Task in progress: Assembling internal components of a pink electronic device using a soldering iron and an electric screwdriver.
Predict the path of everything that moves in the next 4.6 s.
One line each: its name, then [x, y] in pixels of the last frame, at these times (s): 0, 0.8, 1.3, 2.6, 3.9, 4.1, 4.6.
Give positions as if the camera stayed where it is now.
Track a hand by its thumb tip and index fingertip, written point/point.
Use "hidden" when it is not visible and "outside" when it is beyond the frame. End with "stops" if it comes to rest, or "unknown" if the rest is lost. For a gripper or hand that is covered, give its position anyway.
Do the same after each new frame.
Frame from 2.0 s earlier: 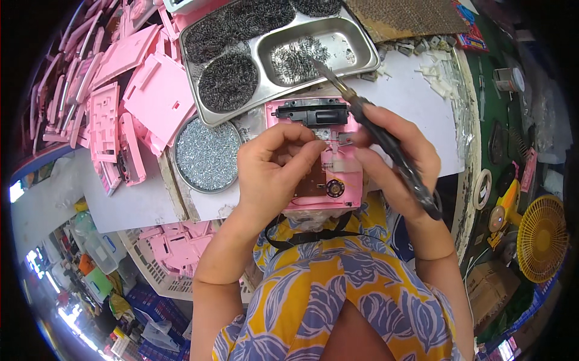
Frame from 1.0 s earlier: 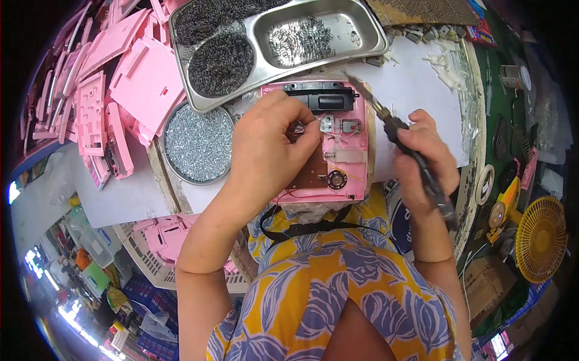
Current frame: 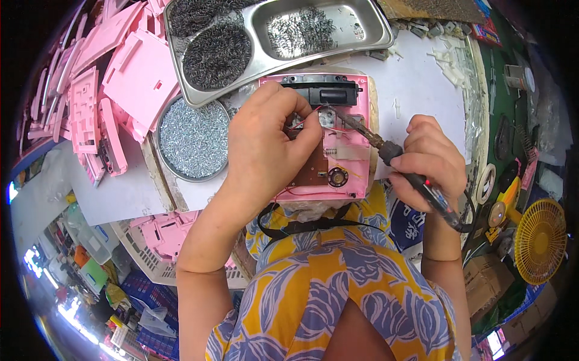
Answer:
black soldering iron: [396, 158] [392, 155] [392, 150] [390, 153] [444, 160] [465, 165] [495, 161]
thin red wire: [312, 110] [312, 113] [314, 111] [312, 110] [305, 111] [291, 110] [291, 110]
left hand: [310, 118]/[301, 118] [311, 118]/[302, 118] [311, 115]/[303, 114] [312, 114]/[303, 114] [308, 114]/[300, 108] [314, 138]/[312, 118] [336, 173]/[341, 163]
right hand: [389, 170]/[395, 159] [387, 163]/[391, 150] [384, 160]/[390, 145] [381, 160]/[387, 146] [442, 177]/[455, 159] [461, 176]/[475, 158] [478, 182]/[497, 165]

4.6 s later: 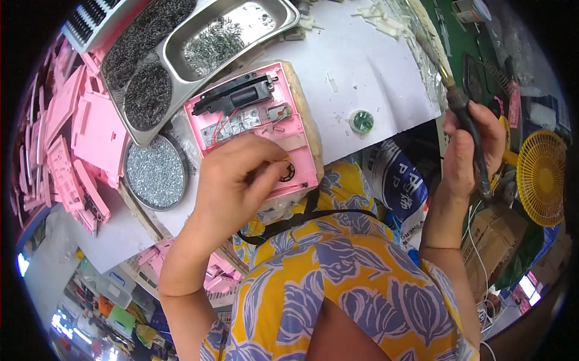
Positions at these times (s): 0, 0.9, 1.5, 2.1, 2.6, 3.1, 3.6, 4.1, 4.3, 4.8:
black soldering iron: [459, 104] [360, 185] [348, 182] [368, 178] [356, 186] [348, 187] [533, 129] [532, 136] [519, 103] [513, 78]
left hand: [283, 169]/[283, 157] [276, 162]/[274, 157] [276, 163]/[274, 155] [278, 172]/[287, 159] [280, 169]/[285, 159] [280, 171]/[284, 160] [275, 170]/[277, 160] [269, 169]/[273, 158] [271, 168]/[276, 160] [277, 166]/[280, 153]
right hand: [445, 133]/[462, 107] [374, 194]/[368, 182] [366, 192]/[359, 180] [391, 190]/[390, 173] [374, 198]/[371, 184] [369, 196]/[363, 180] [524, 127]/[527, 122] [526, 132]/[525, 129] [515, 101]/[513, 97] [511, 88]/[501, 80]

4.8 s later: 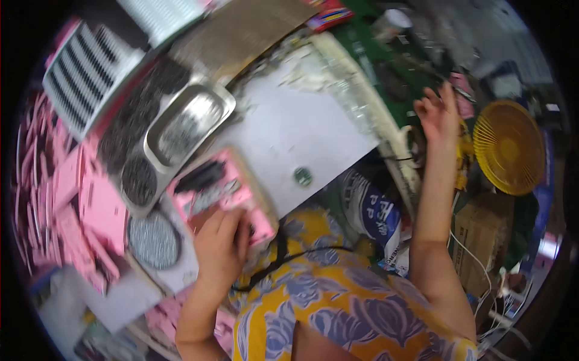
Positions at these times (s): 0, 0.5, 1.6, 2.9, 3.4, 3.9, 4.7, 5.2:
pink plastic back cover: hidden hidden hidden hidden [175, 192] [203, 198] [223, 203] [217, 202]
left hand: [243, 224]/[243, 214] [239, 229]/[235, 218] [226, 211]/[221, 189] [224, 240]/[223, 200] [94, 198]/[152, 171] [196, 237]/[172, 198] [225, 248]/[198, 226] [186, 250]/[169, 235]
right hand: [441, 85]/[432, 81] [265, 229]/[255, 214] [247, 199]/[246, 191] outside [233, 172]/[224, 164] [258, 198]/[245, 151] [259, 211]/[236, 182] [216, 139]/[206, 105]

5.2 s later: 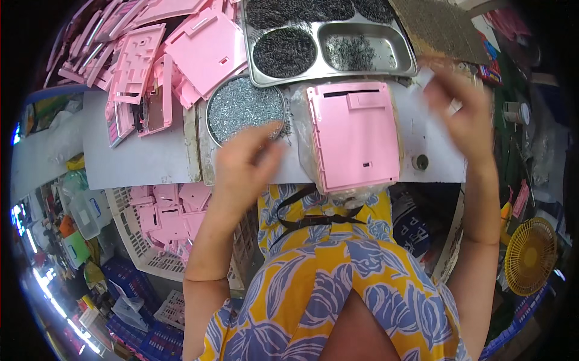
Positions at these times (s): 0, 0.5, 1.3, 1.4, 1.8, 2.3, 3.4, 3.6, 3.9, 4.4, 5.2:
grey electric screwdriver: hidden outside [503, 200] [506, 210] [501, 210] [490, 217] [499, 175] [484, 171] [502, 173] [507, 126] [493, 81]
left hand: [279, 149]/[273, 123] [253, 106]/[240, 110] [359, 184]/[357, 175] [366, 187]/[366, 177] [370, 189]/[370, 176] [369, 176]/[355, 176] [384, 159]/[377, 155] [383, 162]/[367, 160] [382, 160]/[379, 153] [305, 106]/[299, 94] [237, 100]/[230, 104]
right hand: [428, 89]/[426, 59] outside [486, 207]/[484, 116] [491, 222]/[493, 141] [476, 229]/[481, 180] [448, 207]/[455, 176] [468, 157]/[470, 130] [424, 138]/[436, 119] [469, 165]/[472, 123] [465, 99]/[464, 65] [438, 58]/[423, 18]

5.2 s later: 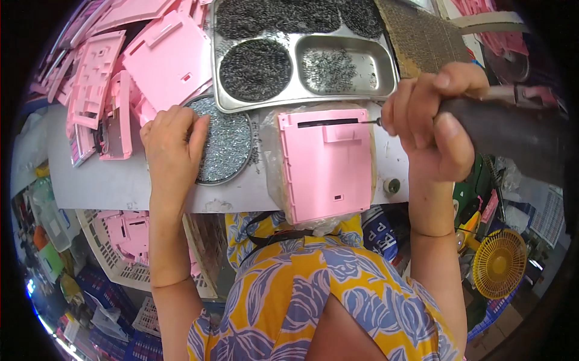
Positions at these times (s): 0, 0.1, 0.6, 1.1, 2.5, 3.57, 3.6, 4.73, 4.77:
pink plastic back cover: [327, 165] [327, 165] [327, 165] [327, 165] [327, 165] [327, 165] [327, 165] [333, 169] [339, 170]
grey electric screwdriver: [489, 131] [490, 142] [443, 220] [449, 160] [436, 192] [422, 206] [419, 226] [398, 284] [410, 283]
pinch of small silver screws: hidden hidden [296, 174] hidden [294, 162] hidden hidden hidden hidden
left hand: [204, 120]/[196, 125] [206, 123]/[199, 124] [294, 178]/[292, 171] [276, 184]/[277, 176] [290, 172]/[287, 164] [284, 175]/[277, 171] [288, 181]/[281, 178] [331, 154]/[331, 131] [339, 143]/[339, 122]
right hand: [446, 123]/[441, 68] [448, 142]/[442, 73] [369, 274]/[390, 187] [379, 179]/[371, 109] [356, 236]/[355, 148] [284, 217]/[307, 172] [293, 240]/[314, 186] [298, 280]/[313, 259] [320, 289]/[338, 261]

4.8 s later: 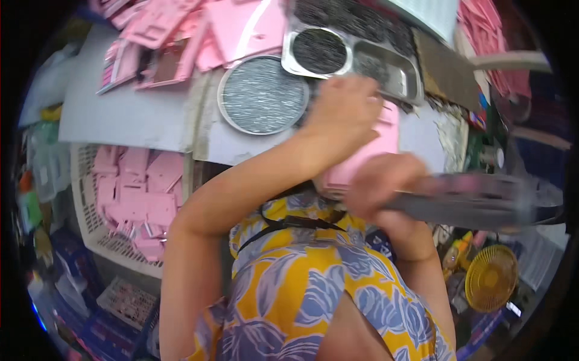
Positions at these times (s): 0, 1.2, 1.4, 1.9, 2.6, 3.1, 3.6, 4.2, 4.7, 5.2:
grey electric screwdriver: [448, 201] [504, 59] stops
pink device housing with circuit board and loose wires: [172, 56] [226, 89] [347, 144] [357, 143] [362, 141] stops
left hand: [370, 125]/[373, 108] [183, 133]/[173, 111] [296, 188]/[320, 187] [319, 189]/[343, 175] [331, 200]/[349, 177] [326, 195]/[336, 190] [303, 217]/[302, 212] [324, 194]/[324, 184] stops
right hand: [369, 216]/[384, 191] [438, 165]/[407, 147] [390, 120]/[345, 114] [385, 133]/[393, 136] [393, 181]/[394, 186] [359, 201]/[361, 183] [323, 191]/[328, 180] [452, 47]/[452, 46] outside outside

